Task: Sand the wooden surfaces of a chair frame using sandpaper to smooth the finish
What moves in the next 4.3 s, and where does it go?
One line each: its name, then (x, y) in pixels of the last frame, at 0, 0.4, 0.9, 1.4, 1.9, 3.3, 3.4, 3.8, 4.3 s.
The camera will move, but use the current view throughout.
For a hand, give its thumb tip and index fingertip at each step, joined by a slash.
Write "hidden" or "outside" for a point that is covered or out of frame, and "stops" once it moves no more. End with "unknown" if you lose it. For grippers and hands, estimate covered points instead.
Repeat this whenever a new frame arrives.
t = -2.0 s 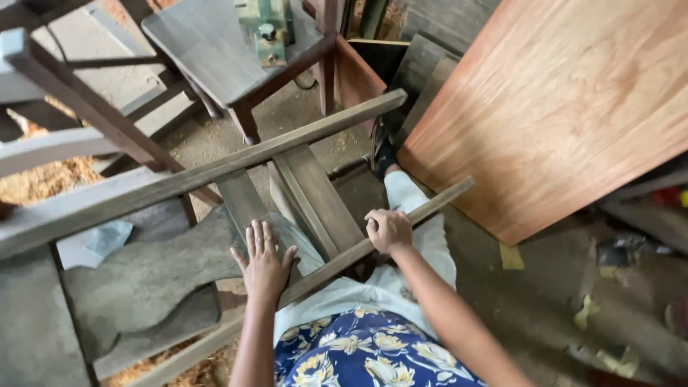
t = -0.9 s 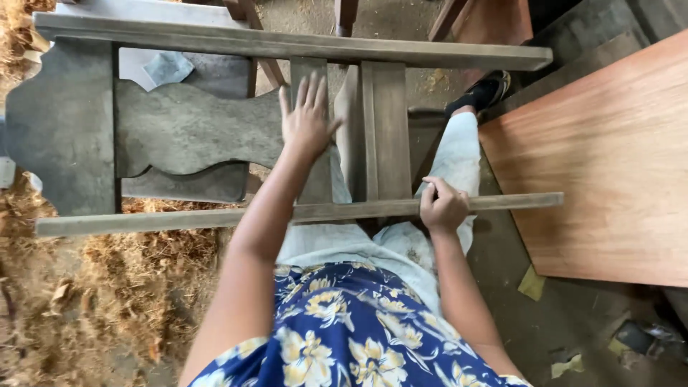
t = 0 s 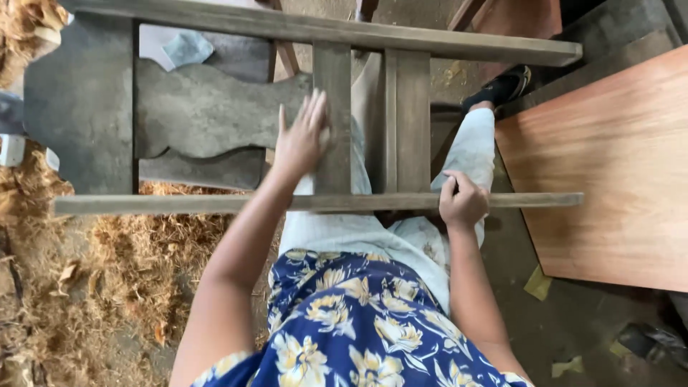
dark wooden chair back frame: (299, 116) (300, 118) (296, 128) (297, 123) (287, 122) stops
small folded brown sandpaper: hidden hidden (398, 124) (354, 76) (341, 81) (346, 95) (349, 100) (325, 78) (327, 63)
left hand: (330, 141)/(325, 94) (371, 110)/(392, 92) (353, 137)/(346, 88) (265, 72)/(226, 41) (299, 88)/(281, 87) stops
right hand: (451, 177)/(445, 171) (414, 142)/(404, 129) (403, 116)/(400, 121) (335, 80)/(351, 85) (336, 80)/(355, 91) (337, 88)/(346, 104) (333, 99)/(345, 119) (311, 83)/(331, 106) (316, 65)/(331, 88)

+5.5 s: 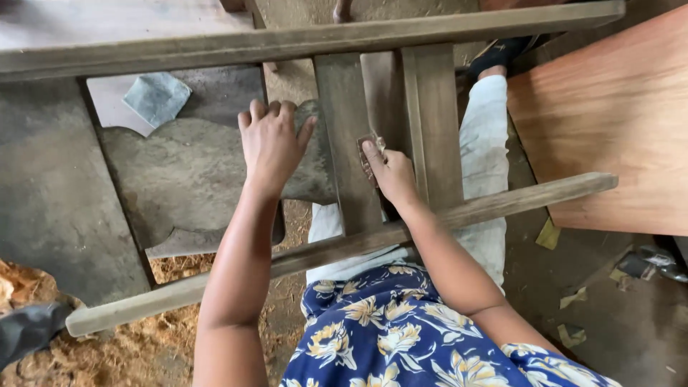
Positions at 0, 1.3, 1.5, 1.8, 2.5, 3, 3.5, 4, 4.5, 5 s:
small folded brown sandpaper: (371, 156) (358, 78) (368, 152) (362, 75) (361, 163) (364, 153) (360, 133) (363, 141) (363, 140) (360, 127)
right hand: (362, 139)/(371, 170) (355, 67)/(362, 67) (364, 129)/(362, 136) (351, 68)/(357, 73) (352, 134)/(361, 129) (352, 124)/(361, 124) (348, 107)/(355, 111) (353, 118)/(359, 124) (354, 112)/(365, 117) (351, 104)/(355, 109)

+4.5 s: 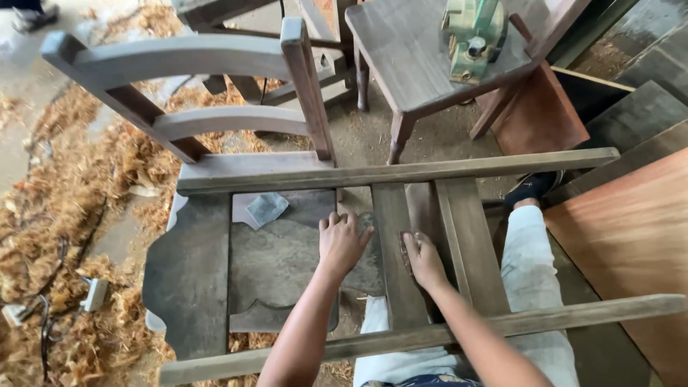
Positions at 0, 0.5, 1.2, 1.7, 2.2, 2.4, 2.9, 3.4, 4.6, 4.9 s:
small folded brown sandpaper: (407, 247) (404, 237) (407, 252) (404, 248) (412, 258) (398, 207) (401, 217) hidden hidden hidden
right hand: (399, 223)/(409, 232) (397, 218)/(400, 226) (407, 238)/(416, 228) (399, 228)/(412, 228) (406, 242)/(414, 236) (391, 197)/(396, 204) (400, 207)/(404, 216) (384, 226)/(417, 199) (375, 223)/(410, 190) (380, 223)/(400, 193)

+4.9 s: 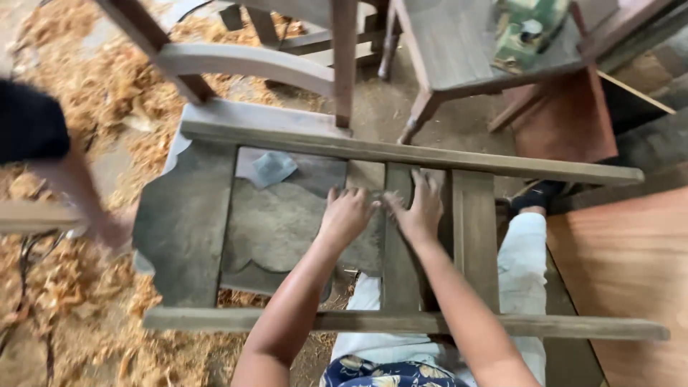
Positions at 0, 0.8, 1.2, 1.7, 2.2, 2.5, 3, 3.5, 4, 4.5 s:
dark wooden chair back frame: (363, 231) (361, 233) (361, 232) (363, 232) (364, 231) (365, 231) (363, 228) (361, 228) (358, 235) (377, 237)
small folded brown sandpaper: hidden (400, 244) hidden hidden hidden hidden hidden hidden (429, 247) (441, 276)
left hand: (374, 205)/(365, 195) (375, 206)/(362, 199) (372, 207)/(363, 196) (364, 205)/(363, 194) (365, 203)/(362, 198) (369, 203)/(363, 196) (372, 205)/(363, 194) (378, 209)/(364, 194) (381, 214)/(373, 192) (471, 289)/(437, 249)
right hand: (387, 199)/(413, 171) (403, 234)/(406, 214) (391, 214)/(385, 192) (398, 207)/(398, 180) (393, 207)/(395, 174) (401, 209)/(405, 178) (392, 197)/(410, 174) (392, 192)/(414, 175) (425, 249)/(432, 247) (451, 261)/(438, 247)

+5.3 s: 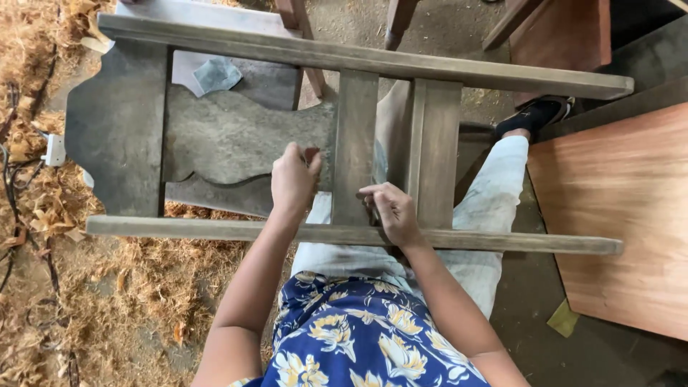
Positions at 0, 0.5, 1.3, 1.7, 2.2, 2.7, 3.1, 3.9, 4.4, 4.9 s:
dark wooden chair back frame: (323, 145) (323, 145) (323, 145) (323, 145) (323, 145) (323, 145) (323, 145) (306, 146) (295, 141) (298, 140)
small folded brown sandpaper: (313, 157) hidden hidden hidden hidden hidden hidden (339, 151) (346, 168) (356, 143)
left hand: (322, 154)/(304, 159) (336, 101)/(325, 103) (330, 98)/(324, 104) (327, 93)/(324, 92) (331, 85)/(327, 86) (334, 110)/(326, 110) (378, 177)/(376, 175) (274, 86)/(258, 97) (290, 88)/(264, 95) (288, 92)/(268, 93)
right hand: (379, 191)/(360, 190) (380, 181)/(368, 185) (376, 191)/(367, 196) (382, 184)/(371, 190) (396, 183)/(393, 168) (398, 185)/(392, 174) (371, 185)/(376, 155) (336, 151)/(343, 136) (341, 164)/(343, 164) (332, 178)/(348, 144)

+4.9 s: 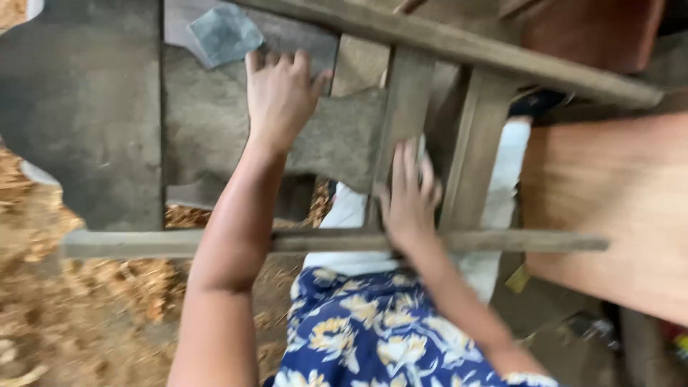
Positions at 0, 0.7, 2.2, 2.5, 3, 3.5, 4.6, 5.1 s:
small folded brown sandpaper: (409, 146) hidden hidden hidden (456, 112) (398, 138) (444, 109) (414, 70)
left hand: (331, 75)/(300, 72) (320, 81)/(298, 80) stops
right hand: (377, 183)/(399, 146) (359, 124)/(401, 76) (378, 118)/(417, 84) (384, 158)/(409, 140) (444, 112)/(463, 103) (395, 160)/(395, 139) (444, 111)/(447, 98) (408, 73)/(413, 66)

